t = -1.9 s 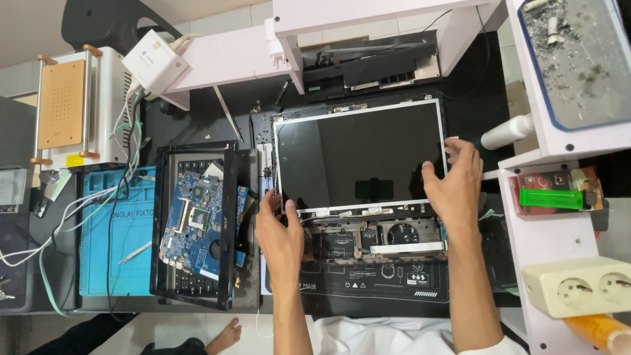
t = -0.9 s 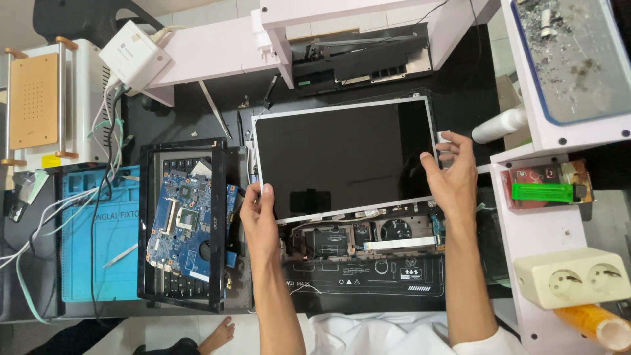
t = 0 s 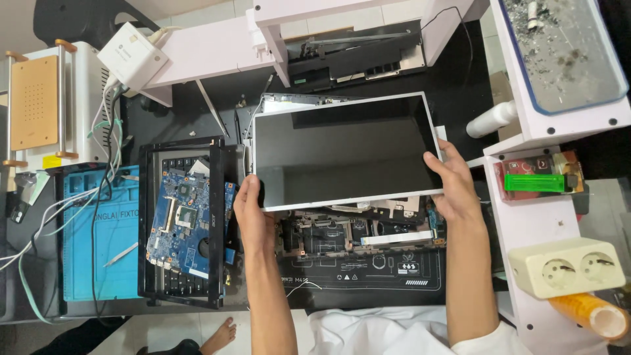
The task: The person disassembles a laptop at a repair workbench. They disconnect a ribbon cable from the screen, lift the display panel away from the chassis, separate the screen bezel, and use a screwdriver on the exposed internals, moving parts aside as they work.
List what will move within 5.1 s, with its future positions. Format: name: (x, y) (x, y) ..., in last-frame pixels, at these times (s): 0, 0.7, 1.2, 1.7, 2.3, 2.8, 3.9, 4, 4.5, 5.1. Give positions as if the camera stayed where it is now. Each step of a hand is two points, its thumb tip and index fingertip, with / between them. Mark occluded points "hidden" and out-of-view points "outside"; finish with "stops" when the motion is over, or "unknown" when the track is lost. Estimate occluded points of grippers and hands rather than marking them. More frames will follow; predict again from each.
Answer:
laptop LCD panel: (345, 151) (347, 151) (348, 156) (346, 147) (322, 174) (319, 179) (165, 226) (165, 226) (170, 226) (180, 220)
left hand: (257, 177)/(265, 176) (358, 209)/(348, 198) (349, 206)/(346, 200) (322, 206)/(319, 198) (232, 211)/(241, 199) (243, 232)/(249, 222) (186, 306)/(188, 306) (186, 305)/(188, 305) (179, 299)/(187, 307) (167, 245)/(166, 251)
right hand: (427, 155)/(427, 141) (432, 159)/(432, 144) (432, 161)/(432, 146) (435, 159)/(436, 144) (411, 171)/(411, 152) (396, 169)/(406, 137) (185, 155)/(167, 137) (183, 156)/(166, 140) (196, 154)/(176, 145) (255, 130)/(245, 103)

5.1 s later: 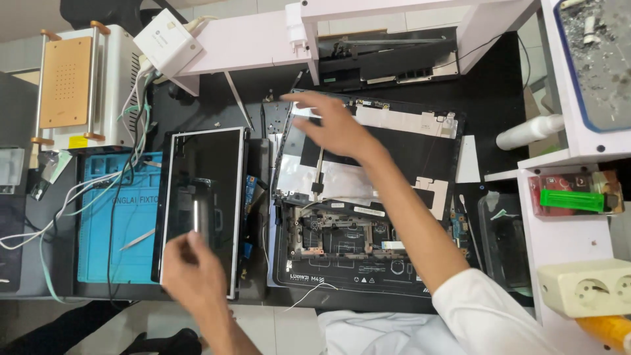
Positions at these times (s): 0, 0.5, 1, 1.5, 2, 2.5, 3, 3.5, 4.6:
black laptop lid with foil lining: (380, 153) (374, 156) (377, 155) (393, 161) (393, 161) (393, 161) (393, 161) (393, 161) (387, 161)
thin white antenna wire: (304, 296) (304, 296) (304, 296) (278, 247) (274, 231) (340, 177) (386, 160) (382, 142) (397, 236)
left hand: (194, 234)/(191, 239) (295, 151)/(291, 133) (289, 146)/(285, 133) (287, 143)/(282, 151) (287, 162)/(287, 142) (364, 147)/(366, 106) (362, 186)/(355, 182) (316, 150)/(313, 157) (299, 173)/(289, 160)
right hand: (291, 124)/(283, 96) (462, 145)/(482, 121) (457, 147)/(475, 123) (481, 114)/(487, 105) (403, 160)/(399, 150) (346, 227)/(325, 208) (397, 167)/(394, 184) (423, 140)/(419, 156) (448, 165)/(474, 137)

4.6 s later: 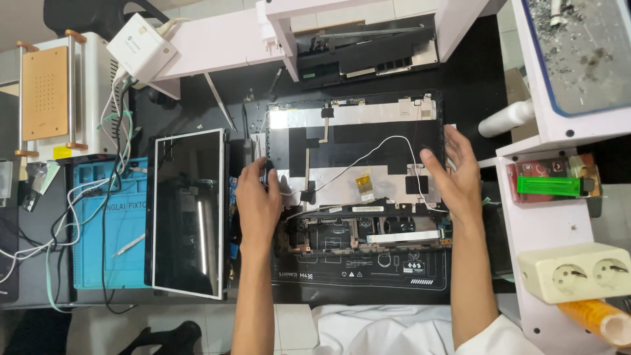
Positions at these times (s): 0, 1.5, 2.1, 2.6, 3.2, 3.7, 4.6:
black laptop lid with foil lining: (353, 156) (357, 199) (355, 196) (356, 191) (354, 193) (333, 181) (164, 205)
black laptop base chassis: (365, 232) (365, 232) (317, 142) (314, 140) (309, 140) (289, 275) (198, 226)
left hand: (272, 172)/(263, 159) (278, 223)/(260, 209) (283, 217)/(265, 204) (283, 212)/(264, 200) (277, 209)/(264, 202) (257, 216)/(245, 205) (173, 292)/(173, 297)
right hand: (422, 155)/(448, 125) (424, 200)/(441, 170) (426, 197)/(443, 169) (425, 194)/(449, 165) (427, 186)/(449, 158) (414, 156)/(434, 125) (150, 147)/(156, 115)

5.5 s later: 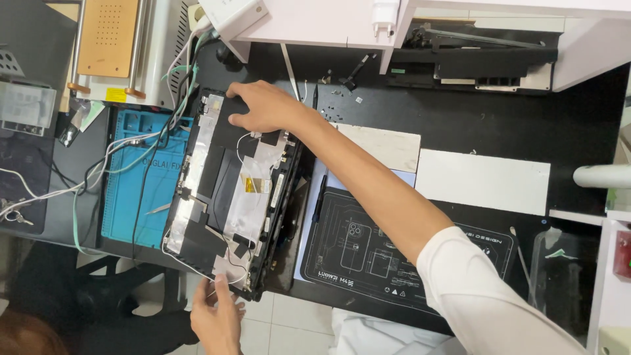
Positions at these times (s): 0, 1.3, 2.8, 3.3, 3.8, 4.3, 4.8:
black laptop lid with foil lining: (229, 189) (228, 190) (233, 193) (247, 192) stops
black laptop base chassis: (281, 222) (280, 218) (282, 210) (288, 204) stops
left hand: (221, 275)/(208, 279) (225, 279)/(215, 272) (224, 282)/(191, 287) (291, 270)/(281, 259) (398, 238)/(404, 227) (406, 232)/(405, 217) (409, 238)/(408, 215)
right hand: (233, 122)/(233, 95) (252, 122)/(259, 97) (273, 111)/(269, 86) (500, 155)/(499, 142) (512, 169)/(510, 149) (519, 164)/(522, 156) (515, 170)/(522, 161)

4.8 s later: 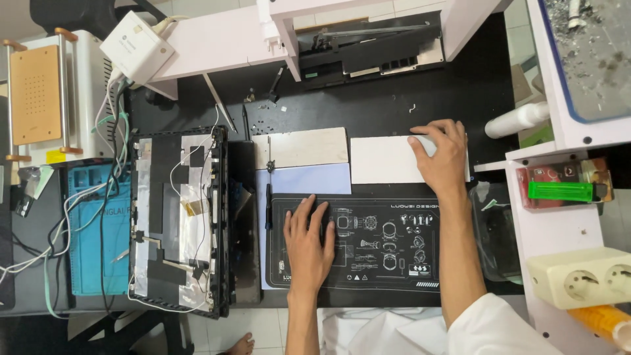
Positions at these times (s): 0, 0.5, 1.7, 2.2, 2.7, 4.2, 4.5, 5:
left hand: (330, 224)/(324, 204) (330, 225)/(324, 205) (330, 202)/(330, 209) (364, 173)/(364, 164) (618, 26)/(607, 11) outside outside outside
right hand: (410, 141)/(414, 132) (398, 147)/(403, 136) (394, 166)/(396, 162) (441, 161)/(437, 164) outside outside outside outside

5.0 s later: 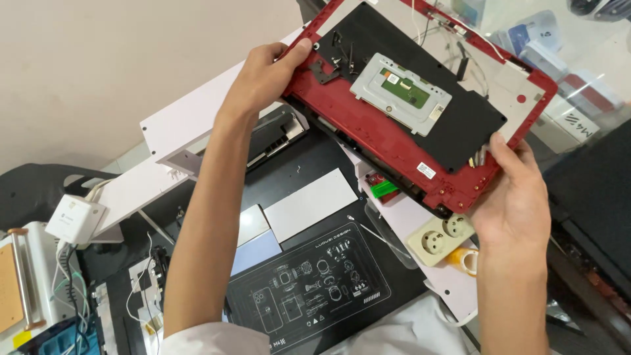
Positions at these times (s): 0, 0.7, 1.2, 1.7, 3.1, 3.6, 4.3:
red laptop casing with stacked parts: (414, 99) (296, 172) (265, 216) stops
thin metal pry tool: (378, 239) (378, 239) (378, 239) (378, 239) (378, 239) (371, 216) (353, 206)
left hand: (306, 41)/(303, 63) (190, 153)/(205, 157) (199, 234)/(204, 233) (219, 240)/(221, 242) (348, 210)/(358, 201) (353, 207)/(364, 197) (330, 196)/(343, 190)
right hand: (497, 139)/(501, 124) (380, 180)/(383, 153) (323, 196)/(322, 176) (319, 197)/(322, 177) (370, 232)/(369, 206) (373, 231)/(376, 206) (365, 225)/(367, 216)

